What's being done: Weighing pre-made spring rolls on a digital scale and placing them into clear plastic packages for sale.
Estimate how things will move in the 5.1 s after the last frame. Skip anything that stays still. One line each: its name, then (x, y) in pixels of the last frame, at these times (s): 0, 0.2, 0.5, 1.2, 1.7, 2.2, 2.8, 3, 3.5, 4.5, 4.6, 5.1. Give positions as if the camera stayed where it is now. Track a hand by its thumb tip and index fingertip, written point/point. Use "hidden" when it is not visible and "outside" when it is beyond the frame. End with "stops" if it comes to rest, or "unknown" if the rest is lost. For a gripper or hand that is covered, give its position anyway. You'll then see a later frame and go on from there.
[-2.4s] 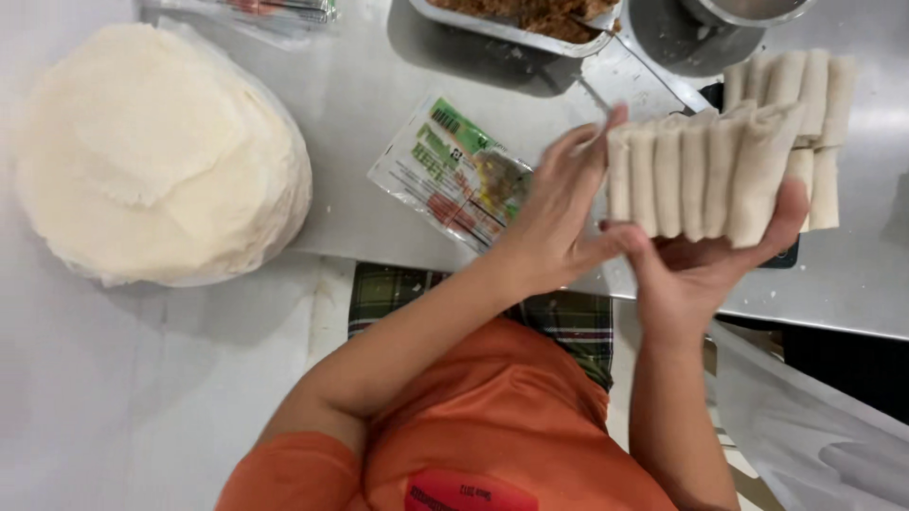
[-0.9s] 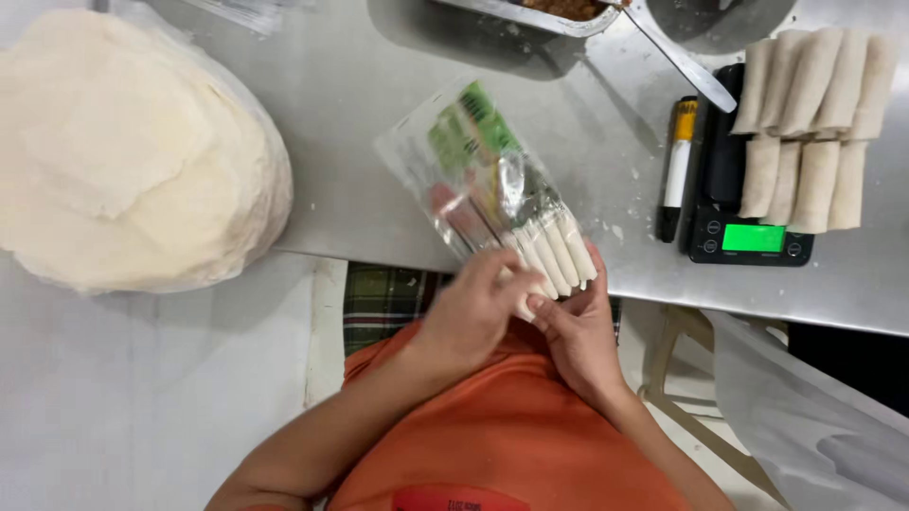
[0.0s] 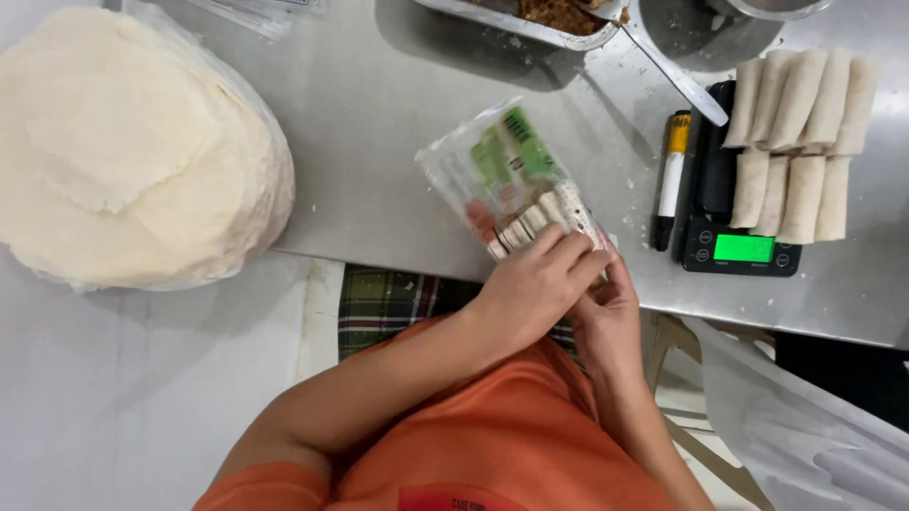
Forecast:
clear printed plastic package: (508, 192) (521, 199) (524, 214) (497, 213) (485, 201) stops
bunch of spring rolls: (540, 224) (532, 221) (522, 214) (466, 176) (480, 187) stops
bunch of spring rolls: (791, 196) (791, 196) (791, 196) (791, 196) (791, 196) (810, 256) (739, 313) (745, 308) (739, 306) (786, 299) (788, 309) (771, 324)
left hand: (589, 266)/(595, 261) (590, 279)/(585, 271) (578, 310)/(584, 301) (587, 208)/(613, 180) (779, 211)/(794, 197) (819, 280)/(857, 219) (834, 198)/(837, 200) (812, 247)/(816, 233) (795, 206)/(803, 207) (798, 272)/(825, 251) (814, 266)/(822, 261) (824, 274)/(852, 229)
right hand: (564, 285)/(598, 239) (576, 289)/(574, 253) (541, 239)/(537, 203) (774, 267)/(783, 248) (850, 223)/(893, 208) (817, 268)/(820, 230) (772, 287)/(755, 259) (783, 273)/(775, 248) (768, 283)/(768, 264) (815, 271)/(822, 263) (822, 279)/(831, 265) (814, 308)/(816, 283)

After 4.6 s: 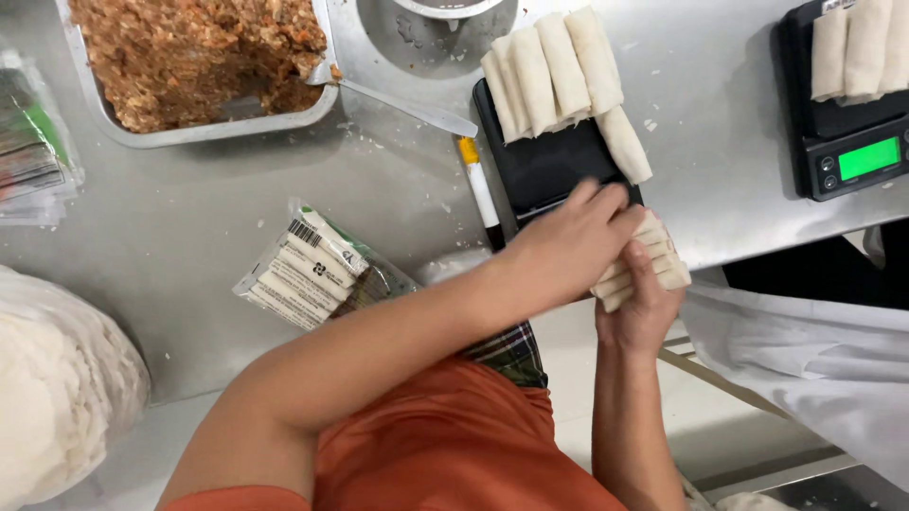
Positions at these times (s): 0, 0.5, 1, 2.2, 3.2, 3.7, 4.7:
clear printed plastic package: (324, 274) (324, 274) (324, 274) (324, 274) (367, 292) (394, 292) (337, 259)
bunch of spring rolls: (642, 263) (621, 292) (483, 332) (444, 240) (450, 318) (433, 314) hidden
left hand: (625, 226)/(632, 216) (565, 274)/(587, 208) (313, 334)/(343, 250) (370, 386)/(284, 264) (405, 412)/(425, 393) (331, 303)/(290, 258) (269, 280)/(231, 224)
right hand: (638, 234)/(649, 213) (625, 277)/(631, 242) (447, 350)/(456, 284) (346, 381)/(530, 221) (451, 366)/(483, 302) (444, 342)/(460, 279) (390, 294)/(395, 286)

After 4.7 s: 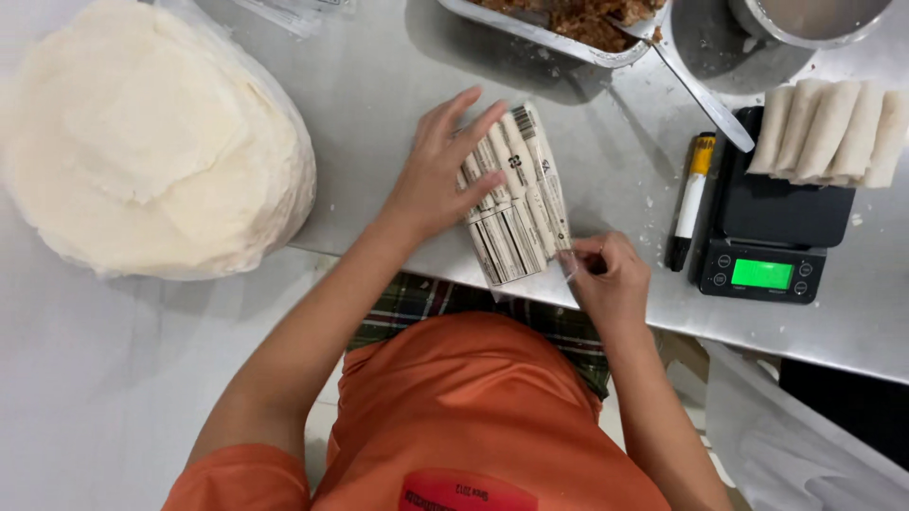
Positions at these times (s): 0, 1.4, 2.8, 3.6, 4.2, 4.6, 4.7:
clear printed plastic package: (514, 199) (411, 192) hidden hidden hidden hidden hidden
clear printed plastic package: hidden hidden (511, 194) (570, 217) (546, 253) (424, 126) (424, 126)
pile of spring rolls: (828, 133) (828, 133) (828, 133) (828, 133) (828, 133) (828, 133) (852, 127)
left hand: (504, 184)/(499, 119) (359, 251)/(367, 261) (523, 229)/(528, 219) (615, 302)/(617, 294) (493, 168)/(491, 165) (820, 255)/(884, 155) (825, 217)/(903, 114)
right hand: (557, 252)/(571, 247) (546, 271)/(537, 261) (572, 265)/(565, 258) (608, 310)/(606, 265) (630, 282)/(574, 245) (842, 213)/outside (842, 196)/(906, 105)

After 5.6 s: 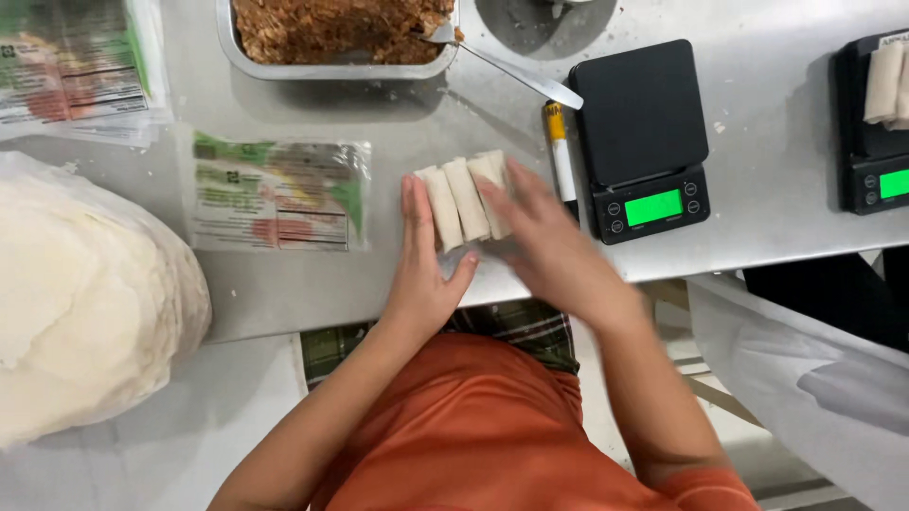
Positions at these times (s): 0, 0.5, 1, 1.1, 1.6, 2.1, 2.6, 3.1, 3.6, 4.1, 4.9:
bunch of spring rolls: hidden hidden hidden hidden (514, 238) (537, 296) (513, 281) (509, 276) (527, 284) (515, 273) (548, 286)
left hand: (474, 257)/(417, 181) (431, 250)/(433, 212) (440, 207)/(440, 208) (434, 210)/(434, 198) (496, 260)/(483, 203) (466, 229)/(490, 199) (480, 288)/(485, 262) (448, 252)/(446, 221) (460, 215)/(458, 209) (464, 239)/(459, 210) (480, 217)/(480, 198)
right hand: (518, 255)/(488, 190) (730, 233)/(683, 193) (481, 203)/(500, 140) (487, 202)/(503, 144) (532, 234)/(512, 201) (513, 283)/(499, 261) (488, 270)/(482, 241) (486, 265)/(493, 253) (503, 275)/(505, 244) (498, 260)/(493, 246) (542, 274)/(529, 251)

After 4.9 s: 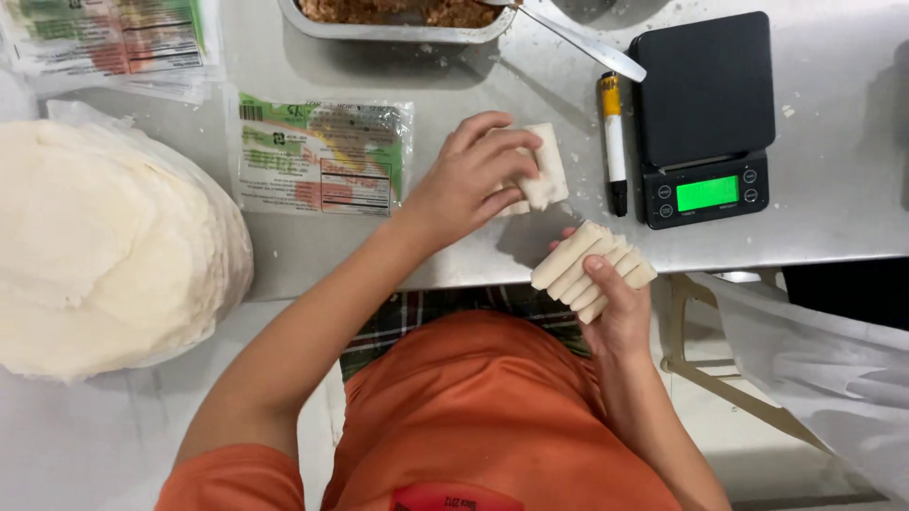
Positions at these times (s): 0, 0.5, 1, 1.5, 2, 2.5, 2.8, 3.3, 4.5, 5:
clear printed plastic package: (322, 155) (322, 155) (322, 155) (322, 155) (317, 138) (331, 154) (341, 196) (393, 171) (388, 217) (326, 221)
bunch of spring rolls: (592, 270) (559, 259) (435, 209) (561, 130) (453, 288) (432, 232) (440, 235) (461, 208) (339, 182) (295, 203)
left hand: (529, 193)/(530, 174) (480, 250)/(506, 179) (376, 304)/(289, 155) (441, 200)/(409, 129) (368, 233)/(347, 205) (352, 251)/(354, 239) (393, 269)/(400, 249) (469, 271)/(478, 250) (408, 250)/(393, 199) (450, 203)/(466, 193)
right hand: (588, 257)/(574, 233) (543, 265)/(552, 221) (499, 380)/(532, 204) (458, 239)/(672, 108) (455, 334)/(477, 249) (424, 280)/(457, 202) (425, 281)/(454, 208) (475, 266)/(509, 206) (389, 267)/(389, 197) (521, 178)/(551, 126)

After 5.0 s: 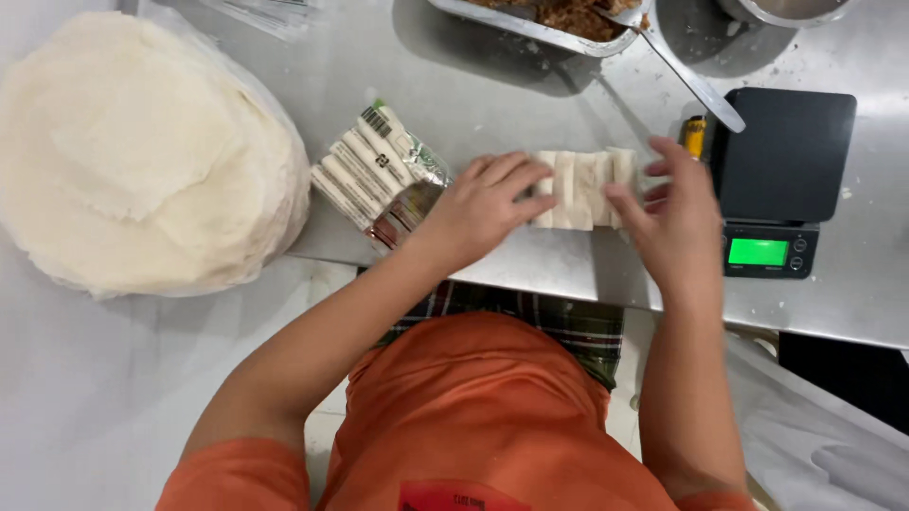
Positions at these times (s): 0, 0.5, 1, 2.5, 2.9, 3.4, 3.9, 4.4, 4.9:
bunch of spring rolls: hidden (585, 213) (609, 276) (606, 275) (632, 275) (643, 267) (674, 279) (617, 230) (631, 249)
single spring roll: hidden hidden hidden (592, 192) (612, 207) (621, 243) hidden hidden hidden
single spring roll: hidden hidden (628, 180) (628, 180) (628, 180) (628, 180) (646, 208) (552, 193) (591, 233)
left hand: (528, 202)/(546, 197) (559, 213)/(566, 168) (586, 285)/(602, 258) (585, 247)/(599, 233) (599, 218)/(610, 195) (601, 261)/(619, 229) (646, 208)/(659, 183) (546, 204)/(561, 161) (587, 263)/(598, 204)
right hand: (603, 195)/(645, 152) (601, 211)/(593, 180) (582, 264)/(579, 221) (595, 255)/(600, 228) (628, 256)/(628, 230) (638, 240)/(635, 249) (682, 265)/(681, 238) (589, 226)/(606, 197) (609, 228)/(619, 212)

